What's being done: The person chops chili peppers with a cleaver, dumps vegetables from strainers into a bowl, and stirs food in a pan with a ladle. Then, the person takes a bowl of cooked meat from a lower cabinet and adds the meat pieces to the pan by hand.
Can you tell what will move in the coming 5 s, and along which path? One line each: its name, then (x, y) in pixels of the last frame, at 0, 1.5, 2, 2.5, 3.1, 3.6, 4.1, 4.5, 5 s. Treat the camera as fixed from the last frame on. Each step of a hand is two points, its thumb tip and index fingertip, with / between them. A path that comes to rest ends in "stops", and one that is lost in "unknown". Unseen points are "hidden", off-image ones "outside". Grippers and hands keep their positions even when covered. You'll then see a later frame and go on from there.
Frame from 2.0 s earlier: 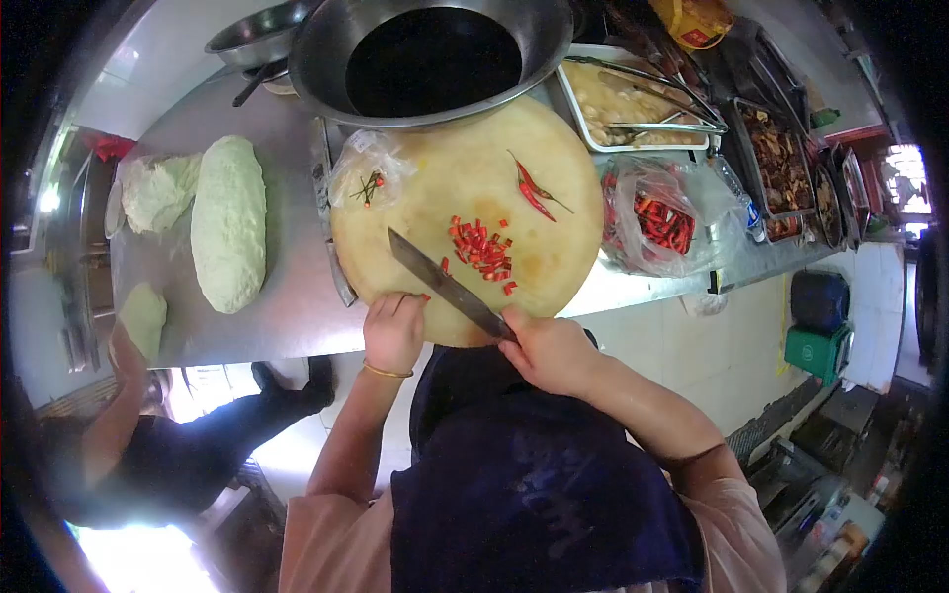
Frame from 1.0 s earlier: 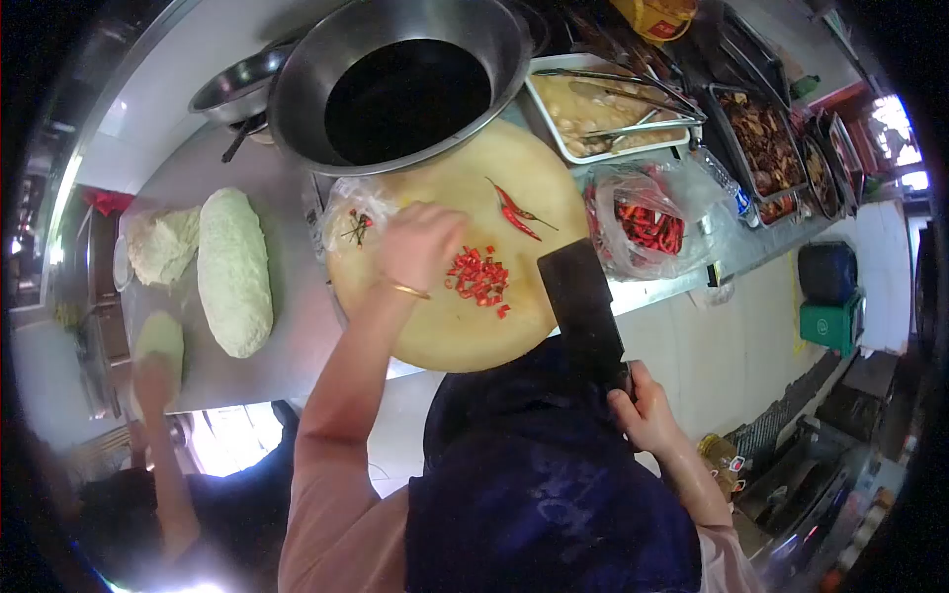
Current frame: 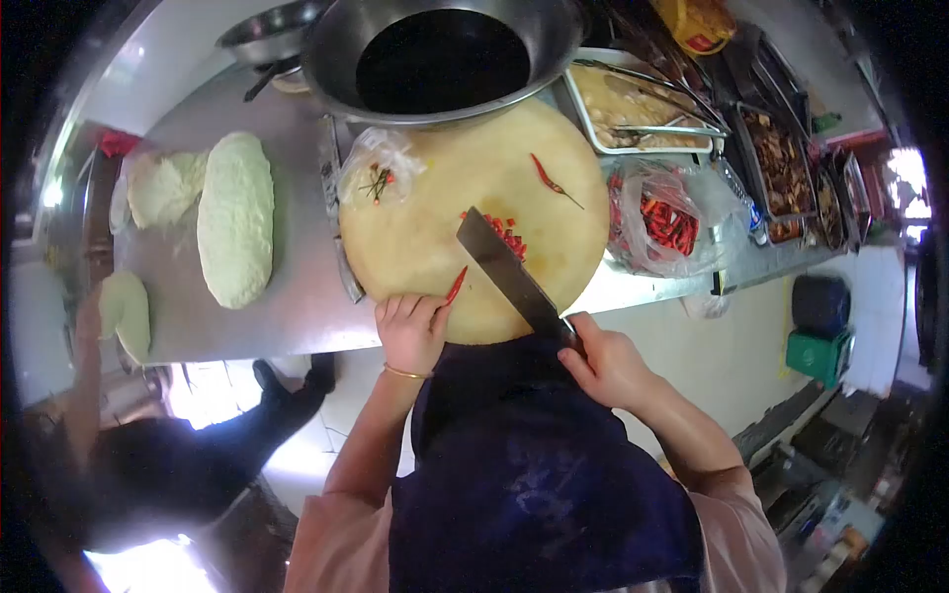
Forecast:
cleaver with wooden handle: (517, 285) (473, 317) (461, 305) (467, 311) (552, 298) (537, 346) (526, 272) (513, 277) (481, 297)
red chili pepper: (455, 286) (443, 304) (436, 293) hidden hidden hidden hidden hidden hidden
red chili pepper: (549, 179) (549, 179) (549, 179) (549, 179) (549, 179) (551, 166) (434, 223) (438, 271) (442, 280)
left hand: (444, 308)/(442, 305) (433, 312)/(433, 309) (426, 303)/(424, 300) (428, 304)/(425, 298) (426, 173)/(431, 155) (544, 172)/(554, 168) (393, 255)/(408, 237) (427, 294)/(426, 289) (432, 294)/(432, 290)
right hand: (563, 356)/(572, 332) (535, 378)/(545, 357) (519, 362)/(529, 344) (524, 374)/(532, 349) (602, 383)/(610, 358) (591, 404)/(596, 385) (564, 334)/(569, 318) (558, 352)/(568, 327) (539, 359)/(547, 337)

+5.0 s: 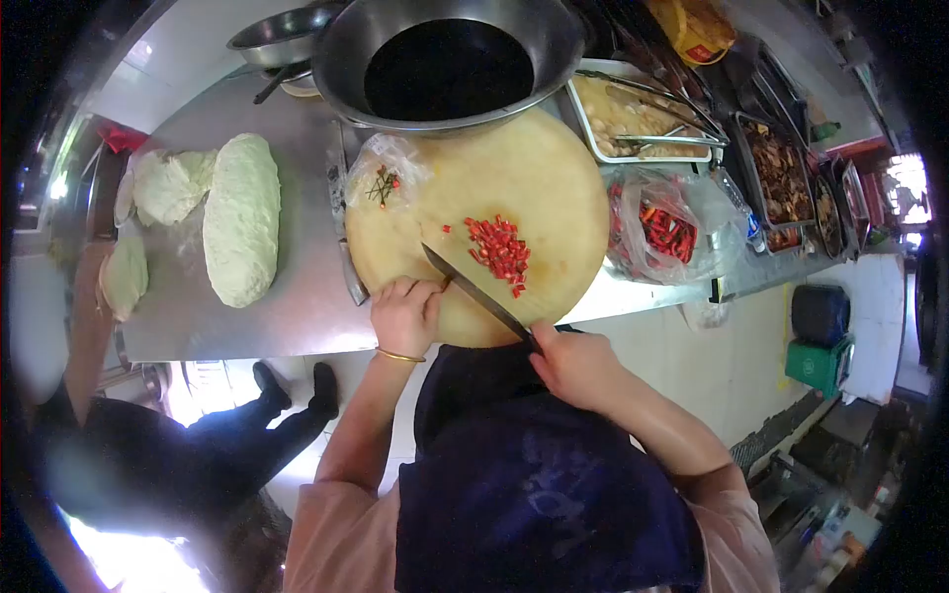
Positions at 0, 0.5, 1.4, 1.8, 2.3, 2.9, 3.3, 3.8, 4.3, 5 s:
cleaver with wooden handle: (483, 299) (461, 292) (462, 303) (490, 270) (619, 277) (570, 280) (550, 274) (617, 102) (635, 235) (584, 214)
pile of chopped red chili: (500, 251) (500, 251) (500, 251) (509, 246) (506, 249) (512, 252) (491, 241) (478, 157) (464, 80) (464, 80)
small clear plastic bag with chili stems: (385, 175) (385, 175) (385, 175) (385, 175) (385, 175) (385, 175) (385, 175) (385, 175) (385, 175) (405, 168)
left hand: (435, 297)/(435, 293) (435, 298)/(434, 293) (429, 305)/(429, 300) (426, 293)/(428, 290) (494, 270)/(482, 216) (542, 255)/(520, 215) (520, 235)/(504, 214) (496, 12)/(487, 11) (237, 14)/(267, 33) (399, 195)/(396, 176)
right hand: (539, 360)/(547, 339) (515, 347)/(525, 326) (517, 360)/(525, 340) (521, 320)/(527, 300) (625, 339)/(619, 332) (556, 336)/(551, 326) (542, 341)/(542, 333) (596, 194)/(594, 180) (625, 335)/(634, 309) (585, 300)/(586, 268)

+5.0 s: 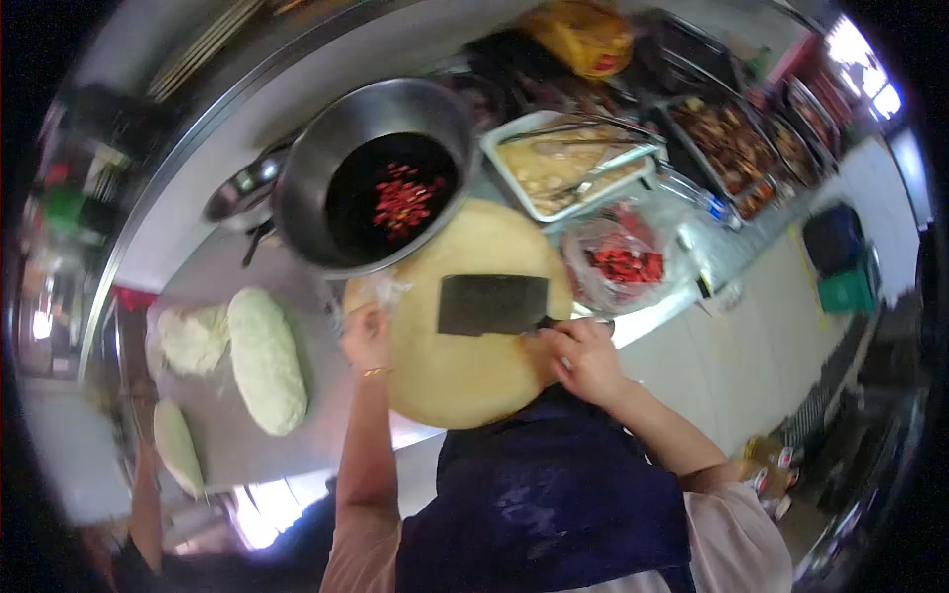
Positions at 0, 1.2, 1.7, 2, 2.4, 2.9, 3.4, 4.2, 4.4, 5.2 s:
cleaver with wooden handle: (504, 307) (721, 320) stops
left hand: (381, 319)/(373, 305) (765, 349)/(776, 352) (762, 279)/(771, 257) (813, 423)/(831, 417) (785, 544)/(801, 540) (808, 537)/(821, 526) (810, 551)/(823, 537) (798, 587)/(811, 578) (794, 591)/(807, 583) (826, 552)/(828, 550)
right hand: (555, 362)/(544, 336) (778, 386)/(782, 375) (775, 422)/(773, 420) (767, 494)/(763, 491) (724, 582)/(722, 583) (768, 588)/(762, 592) outside outside unknown

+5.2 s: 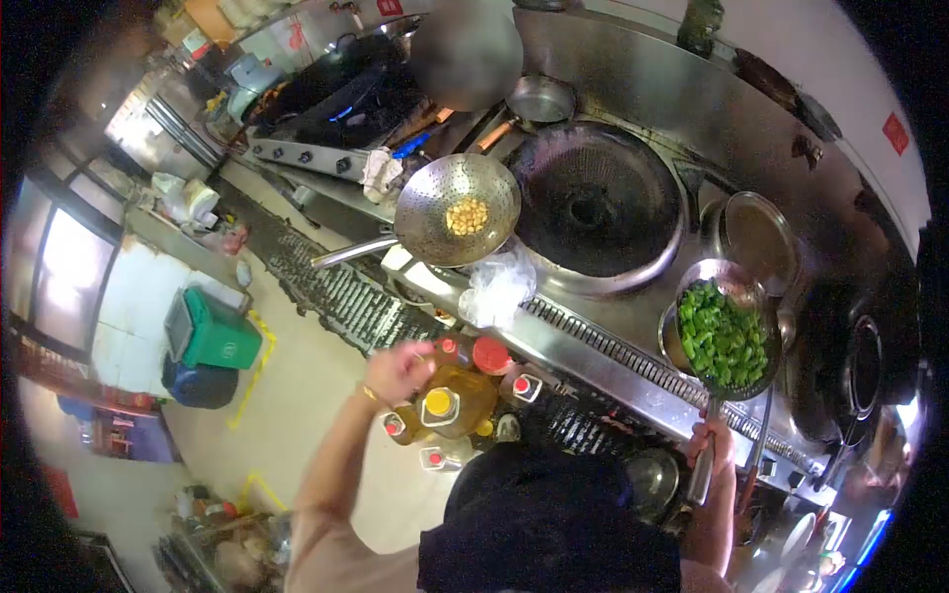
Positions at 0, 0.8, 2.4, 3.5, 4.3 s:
perforated steel strainer: (721, 329) (736, 356) hidden hidden hidden
perforated steel strainer: (457, 211) (454, 219) outside hidden hidden
chopped green peppers: (721, 337) (726, 356) hidden hidden hidden
fried garlic cloves: (466, 216) (457, 227) outside hidden hidden
left hand: (431, 369)/(426, 347) (425, 302)/(435, 299) unknown
right hand: (708, 416)/(704, 409) (694, 449)/(687, 445) outside outside unknown

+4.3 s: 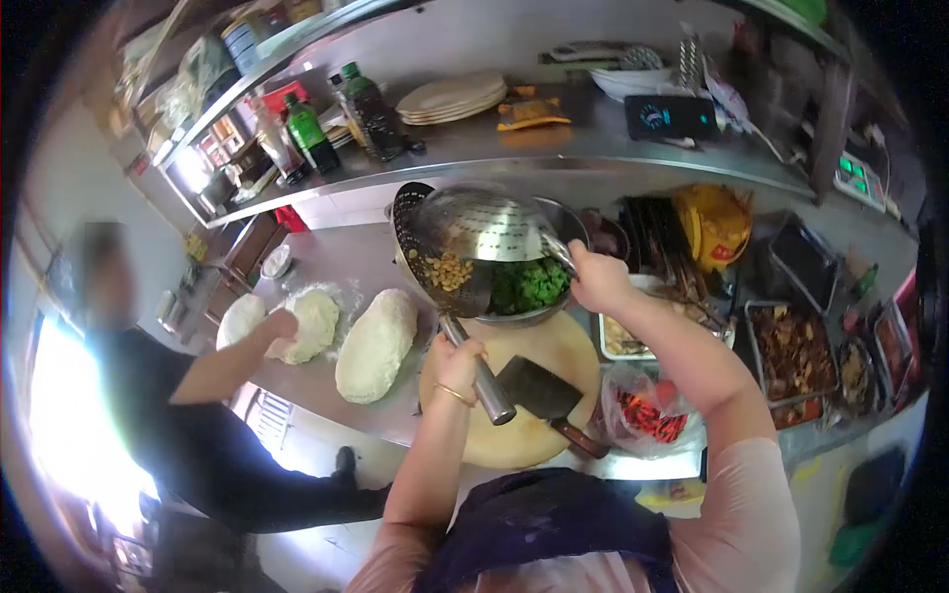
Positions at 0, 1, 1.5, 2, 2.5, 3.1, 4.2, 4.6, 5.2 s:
perforated steel strainer: (477, 225) (473, 250) (508, 245) (671, 264) hidden hidden hidden hidden hidden
perforated steel strainer: (437, 258) (413, 239) (395, 277) (537, 310) outside hidden hidden hidden hidden
left hand: (480, 343)/(465, 331) (462, 346)/(449, 332) (420, 368)/(424, 361) (449, 426)/(487, 404) outside unknown
right hand: (581, 279)/(579, 255) (594, 265)/(584, 253) (629, 294)/(626, 276) (610, 440)/(620, 421) unknown

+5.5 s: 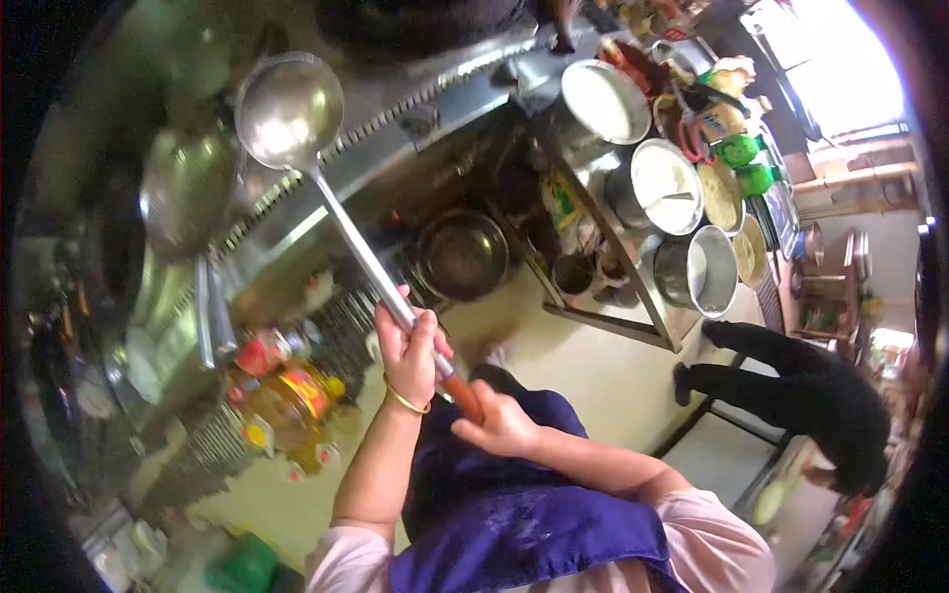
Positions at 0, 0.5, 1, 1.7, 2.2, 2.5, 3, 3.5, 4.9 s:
long steel ladle with wooden grip: (353, 237) (459, 309) (472, 300) (467, 294) (473, 273) (486, 268) (475, 273) (486, 272) (466, 320)
yellow and green seasoning bag: (560, 205) (560, 205) (572, 183) (551, 185) (590, 182) (593, 179) (586, 180) (587, 181) (511, 202)
left hand: (423, 318)/(406, 294) (467, 375)/(461, 355) (476, 361)/(467, 344) (471, 349)/(461, 339) (476, 334)/(477, 333) (494, 332)/(495, 344) (492, 333)/(487, 334) (505, 334)/(499, 324) (480, 374)/(476, 353)
right hand: (459, 427)/(470, 404) (561, 285)/(572, 273) (601, 173)/(613, 173) (575, 169)/(573, 168) (597, 154)/(594, 159) (591, 154)/(591, 157) (580, 155)/(581, 158) (585, 163)/(587, 165) (469, 235)/(470, 236)

